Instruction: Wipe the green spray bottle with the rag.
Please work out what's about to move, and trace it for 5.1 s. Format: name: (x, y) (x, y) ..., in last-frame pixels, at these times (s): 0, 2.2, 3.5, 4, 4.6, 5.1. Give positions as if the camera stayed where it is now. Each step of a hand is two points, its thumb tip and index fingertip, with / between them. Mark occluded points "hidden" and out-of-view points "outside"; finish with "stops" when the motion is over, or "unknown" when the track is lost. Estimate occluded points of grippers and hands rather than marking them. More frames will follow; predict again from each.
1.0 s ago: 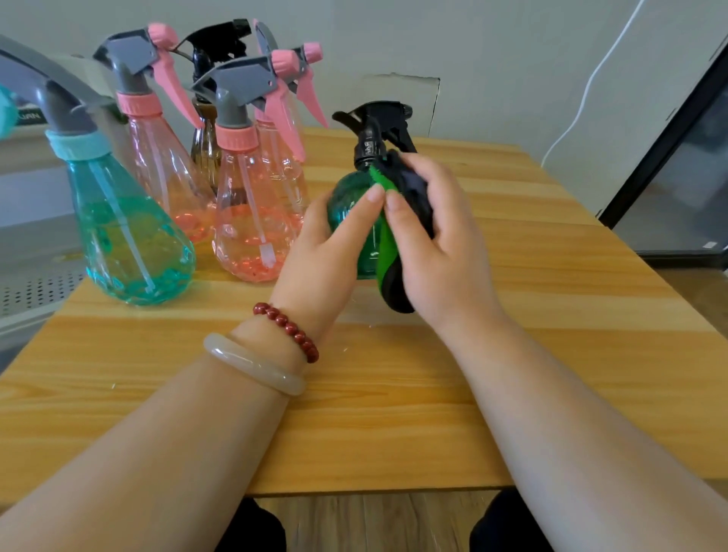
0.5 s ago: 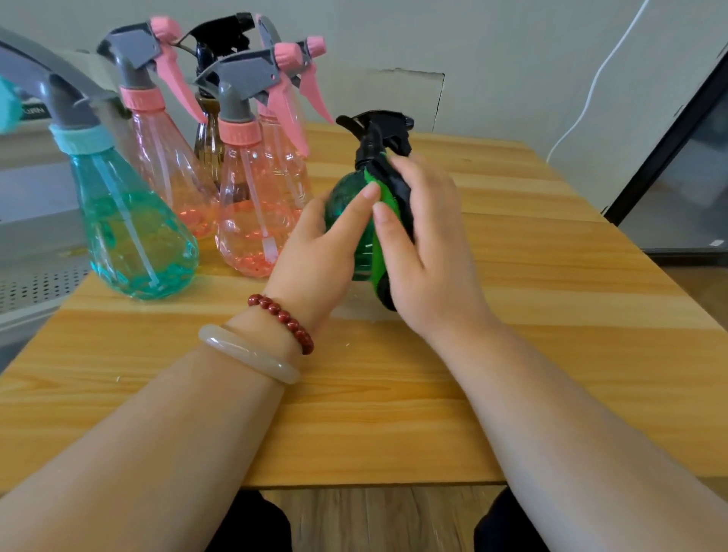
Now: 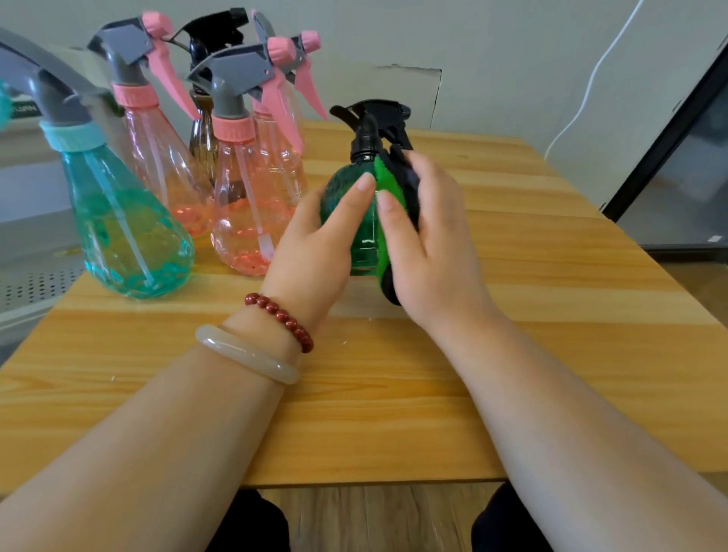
dark green spray bottle: (362, 207) (371, 199) (362, 204) (368, 206) (388, 199) (384, 204)
green and black rag: (396, 222) (413, 223) (392, 218) (404, 215) (415, 214) (425, 214)
left hand: (376, 178)/(367, 185) (384, 179)/(384, 179) (391, 187)/(369, 172) (379, 189)/(373, 176) (366, 171)/(373, 179) (395, 194)/(391, 183)
right hand: (382, 194)/(386, 161) (413, 163)/(391, 151) (400, 173)/(387, 146) (403, 167)/(393, 148) (419, 154)/(409, 155) (427, 156)/(392, 161)

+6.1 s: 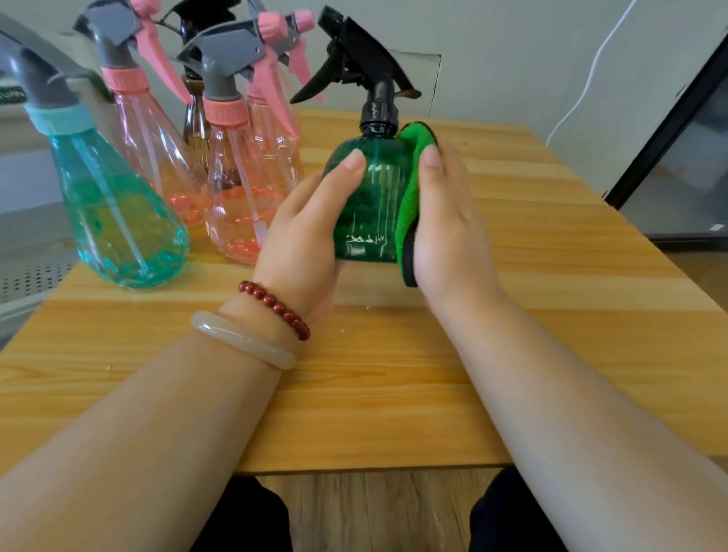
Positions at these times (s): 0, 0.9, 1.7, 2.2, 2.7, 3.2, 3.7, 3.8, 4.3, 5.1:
dark green spray bottle: (374, 182) (381, 185) (385, 194) (382, 184) (383, 182) (387, 189) (387, 186) (375, 182) (382, 195) (383, 235)
green and black rag: (411, 203) (424, 213) (417, 213) (430, 205) (430, 204) (436, 206) (435, 199) (418, 199) (425, 204) (420, 236)
left hand: (360, 163)/(380, 170) (371, 167)/(386, 177) (418, 189)/(371, 158) (366, 167)/(364, 142) (357, 162)/(373, 149) (370, 163)/(377, 133) (380, 176)/(380, 157) (370, 169)/(371, 153) (384, 211)/(371, 170) (381, 200)/(406, 183)
right hand: (420, 146)/(394, 137) (438, 156)/(407, 148) (437, 153)/(410, 140) (433, 157)/(399, 144) (431, 156)/(406, 126) (433, 158)/(417, 130) (434, 149)/(407, 122) (417, 159)/(402, 118) (385, 186)/(411, 135) (423, 180)/(403, 174)

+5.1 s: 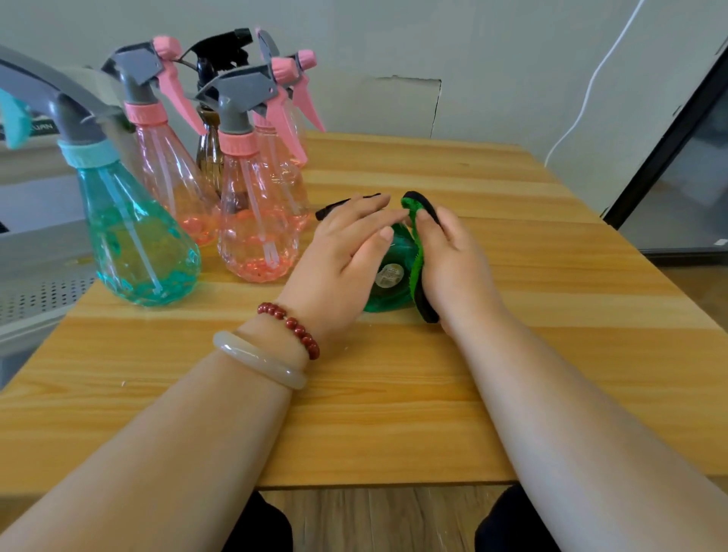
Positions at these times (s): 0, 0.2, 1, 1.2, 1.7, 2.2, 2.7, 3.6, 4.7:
dark green spray bottle: (383, 257) (384, 247) (384, 242) (383, 241) (383, 241) (389, 236) (386, 237) (388, 241) (392, 242)
green and black rag: (420, 257) (433, 244) (416, 280) (414, 273) (409, 287) (397, 308) (399, 304) (427, 301) (432, 295)
left hand: (381, 224)/(405, 208) (391, 218)/(399, 192) (371, 210)/(397, 202) (371, 213)/(399, 199) (373, 213)/(399, 198) (374, 215)/(400, 198) (374, 214)/(399, 198) (376, 215)/(400, 199) (376, 216)/(404, 201)
right hand: (421, 205)/(403, 199) (451, 192)/(430, 196) (393, 256)/(386, 249) (404, 247)/(397, 238) (398, 254)/(392, 250) (376, 282)/(367, 275) (387, 269)/(377, 265) (420, 255)/(410, 249) (434, 250)/(436, 250)

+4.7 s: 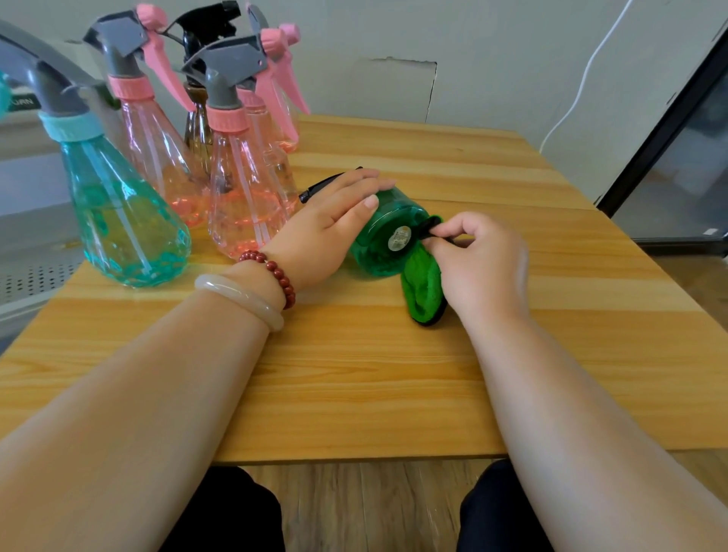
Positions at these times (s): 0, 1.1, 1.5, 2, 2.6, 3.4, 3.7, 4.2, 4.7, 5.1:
green and black rag: (423, 277) (408, 301) (408, 298) (409, 297) (425, 289) (395, 279) (406, 261) (419, 259) (398, 296) (400, 301)
right hand: (426, 232)/(427, 232) (384, 260)/(379, 250) (387, 263)/(379, 257) (385, 262)/(382, 256) (413, 246)/(417, 247) (385, 244)/(389, 243) (400, 219)/(402, 218) (420, 207)/(420, 206) (372, 265)/(371, 262) (371, 269)/(369, 264)

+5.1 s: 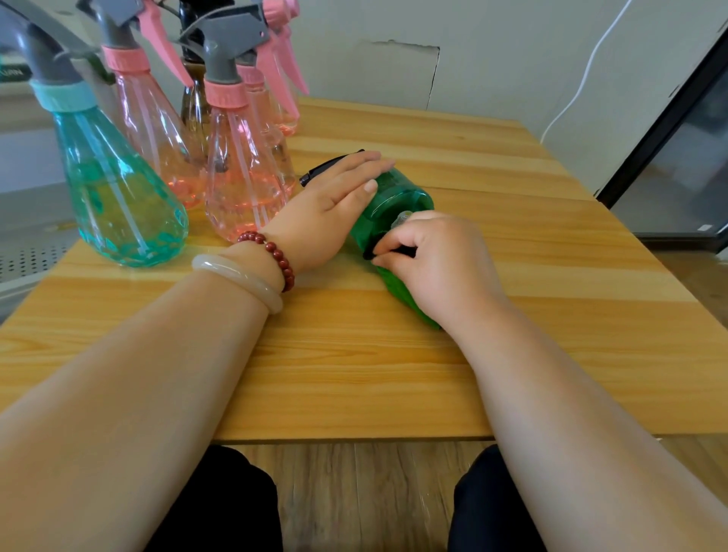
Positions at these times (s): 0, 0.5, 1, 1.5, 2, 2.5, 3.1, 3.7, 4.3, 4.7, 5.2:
green and black rag: (399, 286) (426, 271) (427, 273) (420, 289) (412, 293) (429, 246) (422, 239) (421, 254) (417, 269) (411, 274) (411, 274)
left hand: (367, 184)/(392, 159) (366, 183)/(394, 162) (369, 184)/(395, 164) (369, 185)/(395, 165) (369, 185)/(393, 163) (370, 184)/(394, 162) (372, 185)/(397, 164) (370, 185)/(397, 163) (372, 186)/(394, 163) (365, 193)/(375, 146) (345, 186)/(346, 161)
right hand: (371, 253)/(369, 248) (406, 225)/(403, 221) (425, 226)/(419, 225) (398, 243)/(393, 242) (385, 251)/(382, 249) (435, 195)/(436, 196) (429, 188)/(425, 187) (434, 211)/(429, 210) (421, 224)/(415, 223) (414, 182)/(433, 174) (356, 171)/(395, 161)

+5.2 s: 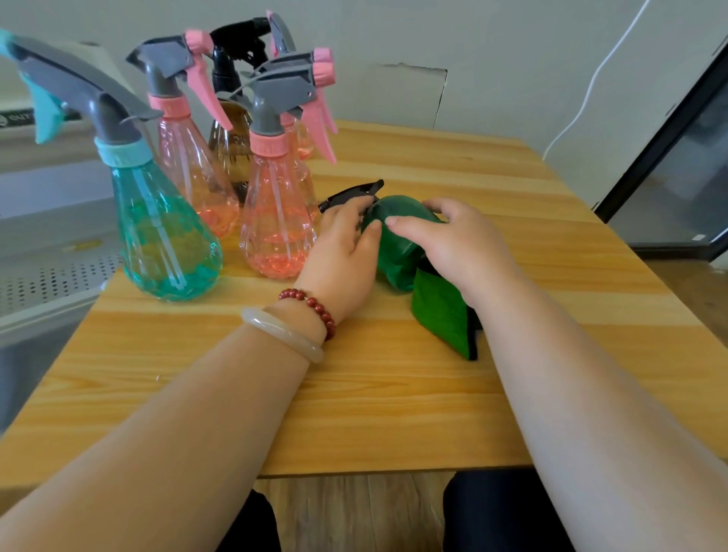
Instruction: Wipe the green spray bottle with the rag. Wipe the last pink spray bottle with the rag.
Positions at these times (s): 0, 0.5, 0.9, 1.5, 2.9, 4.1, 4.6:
dark green spray bottle: (400, 233) (406, 209) (421, 220) (415, 220) (323, 274) (262, 275) (256, 277)
green and black rag: (445, 311) (445, 311) (445, 311) (445, 311) (426, 337) (419, 339) (427, 328)
left hand: (375, 222)/(373, 195) (393, 217)/(374, 177) (408, 235)/(393, 181) (410, 250)/(384, 187) (344, 321)/(283, 234) (279, 321)/(255, 260) (398, 299)/(388, 256)
right hand: (387, 210)/(419, 195) (403, 216)/(434, 174) (405, 212)/(428, 179) (397, 232)/(420, 179) (423, 274)/(411, 271) (417, 280)/(408, 292) (406, 260)/(417, 278)

